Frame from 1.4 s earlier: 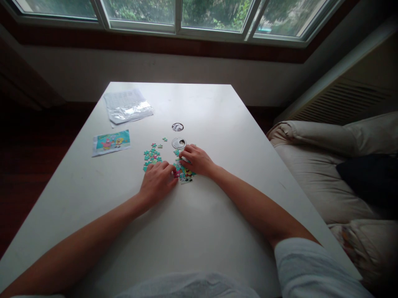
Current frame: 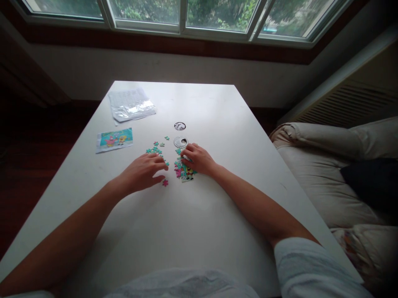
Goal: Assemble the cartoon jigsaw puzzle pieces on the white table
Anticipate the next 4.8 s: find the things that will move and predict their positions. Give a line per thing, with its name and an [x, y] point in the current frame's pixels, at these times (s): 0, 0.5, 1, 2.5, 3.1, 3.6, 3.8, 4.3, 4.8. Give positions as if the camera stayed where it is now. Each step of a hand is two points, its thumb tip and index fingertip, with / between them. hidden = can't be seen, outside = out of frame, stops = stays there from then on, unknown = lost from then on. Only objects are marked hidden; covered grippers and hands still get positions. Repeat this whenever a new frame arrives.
pink and teal jigsaw piece: [165, 182] [167, 178] [168, 175] [173, 174] stops
left hand: [164, 176]/[169, 174] [169, 178]/[165, 179] [168, 175]/[167, 176] [175, 174]/[176, 173] [172, 177]/[178, 178] [173, 179]/[177, 179] [169, 170]/[172, 170] [154, 157]/[158, 154] [154, 158]/[157, 155]

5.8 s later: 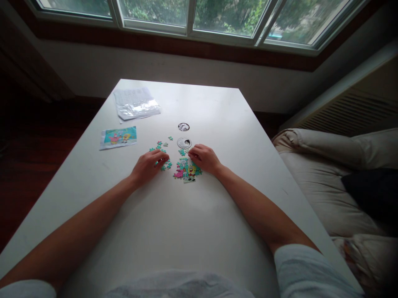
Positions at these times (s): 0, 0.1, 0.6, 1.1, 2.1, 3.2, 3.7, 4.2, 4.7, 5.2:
teal and pink jigsaw piece: [167, 158] [170, 159] [176, 165] [177, 167] [179, 169] hidden hidden hidden hidden hidden
teal jigsaw piece: hidden hidden hidden hidden hidden [193, 153] [193, 154] [191, 155] [183, 157] [178, 169]
left hand: [166, 160]/[169, 161] [167, 161]/[172, 160] [173, 165]/[178, 164] [176, 168]/[179, 168] [176, 174]/[180, 175] [172, 176]/[181, 175] [180, 181]/[183, 178] [184, 192]/[189, 184] [185, 193]/[189, 186] [187, 198]/[190, 192]
right hand: [190, 155]/[190, 157] [190, 155]/[190, 157] [190, 155]/[190, 157] [189, 155]/[190, 157] [192, 152]/[192, 155] [194, 156]/[193, 155] [193, 156]/[192, 155] [192, 157]/[192, 157] [186, 159]/[183, 158] [180, 168]/[178, 170]

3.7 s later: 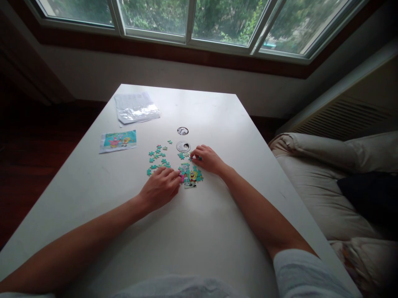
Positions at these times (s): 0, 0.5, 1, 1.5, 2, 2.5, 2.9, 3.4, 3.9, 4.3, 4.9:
teal jigsaw piece: [192, 157] [190, 159] [182, 161] [177, 172] [176, 174] stops
left hand: [179, 184]/[182, 181] [183, 195]/[188, 188] [184, 197]/[188, 190] [186, 202]/[190, 196] [187, 201]/[189, 196] [186, 202]/[188, 197] [187, 201]/[188, 197] [188, 201]/[189, 196] [186, 201]/[189, 196] [186, 199]/[186, 195] [185, 198]/[185, 196]
right hand: [192, 160]/[191, 159] [191, 161]/[191, 161] [186, 162]/[182, 162] [179, 171]/[178, 173] [178, 172]/[176, 174] [178, 172]/[175, 176] [178, 173]/[174, 177] [179, 171]/[178, 172] [180, 165]/[178, 167] [163, 147]/[161, 146] [159, 149]/[156, 146]

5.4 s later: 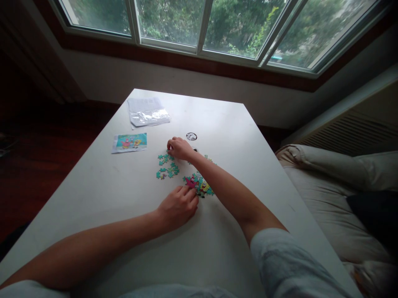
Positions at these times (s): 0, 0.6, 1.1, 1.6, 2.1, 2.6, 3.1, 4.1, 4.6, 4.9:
teal patterned jigsaw piece: [169, 150] [167, 149] [167, 149] [168, 150] [183, 154] [189, 161] [190, 165] [186, 170] [187, 173] [186, 173]
right hand: [169, 152]/[169, 150] [170, 151]/[167, 149] [169, 149]/[165, 147] [170, 152]/[168, 150] [183, 157]/[180, 152] [192, 162]/[190, 160] [192, 168]/[189, 166] [189, 171]/[184, 171] stops

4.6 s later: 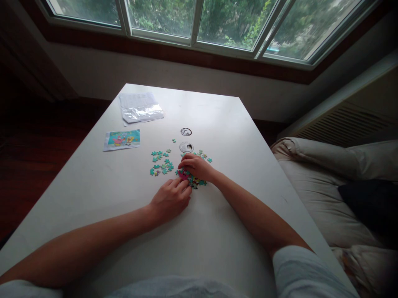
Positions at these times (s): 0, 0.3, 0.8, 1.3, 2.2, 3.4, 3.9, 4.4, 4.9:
teal and orange jigsaw piece: [156, 173] [156, 173] [156, 173] [156, 173] [156, 173] [157, 172] [157, 173] [165, 170] [170, 167]
left hand: [189, 195]/[188, 194] [188, 195]/[187, 195] [188, 195]/[187, 194] [188, 195]/[188, 194] [185, 189]/[186, 186] [157, 174]/[159, 173] [157, 178]/[154, 176] [166, 171]/[166, 171] [170, 171]/[173, 165]

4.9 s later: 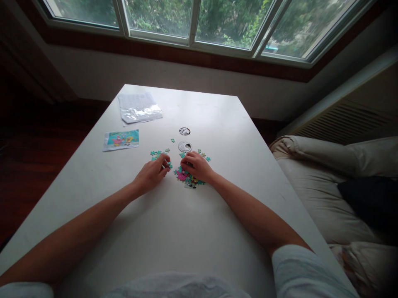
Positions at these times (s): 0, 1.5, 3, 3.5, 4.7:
pale multicolored jigsaw piece: hidden [205, 152] [182, 188] [184, 187] [185, 183]
left hand: [169, 169]/[171, 164] [167, 170]/[171, 173] [176, 181]/[180, 182] stops
right hand: [182, 165]/[182, 166] [205, 152]/[206, 151] [185, 193]/[187, 198] [186, 192]/[186, 196] [187, 185]/[185, 186]

